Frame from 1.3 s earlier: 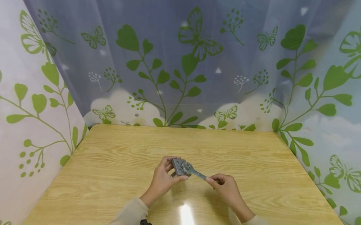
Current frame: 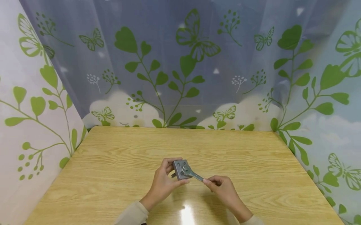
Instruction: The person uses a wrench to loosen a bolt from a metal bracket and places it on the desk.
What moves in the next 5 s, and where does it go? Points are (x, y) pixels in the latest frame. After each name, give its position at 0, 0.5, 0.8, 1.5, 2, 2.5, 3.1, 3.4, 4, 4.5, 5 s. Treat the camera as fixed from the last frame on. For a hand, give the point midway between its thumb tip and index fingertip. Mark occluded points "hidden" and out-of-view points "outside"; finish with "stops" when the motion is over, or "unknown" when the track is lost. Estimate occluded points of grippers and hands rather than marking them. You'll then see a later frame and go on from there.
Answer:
silver combination wrench: (203, 180) (208, 175) (208, 170) (208, 168) (222, 167) (227, 171) stops
gray square metal bracket: (182, 169) (186, 178) (187, 184) (189, 191) (180, 183) (178, 175) (179, 174) (179, 174) (180, 172) (183, 173) (183, 173)
silver hex bolt: (182, 170) (186, 178) (186, 184) (187, 190) (178, 183) (174, 176) (176, 175) (177, 175) (178, 173) (181, 174) (181, 174)
left hand: (184, 167) (186, 174) (188, 179) (191, 185) (183, 177) (180, 170) (182, 169) (182, 169) (184, 167) (187, 169) (187, 169)
right hand: (203, 178) (206, 171) (204, 168) (204, 169) (215, 164) (219, 168) (219, 168) (219, 168) (210, 162) (187, 168) (186, 169)

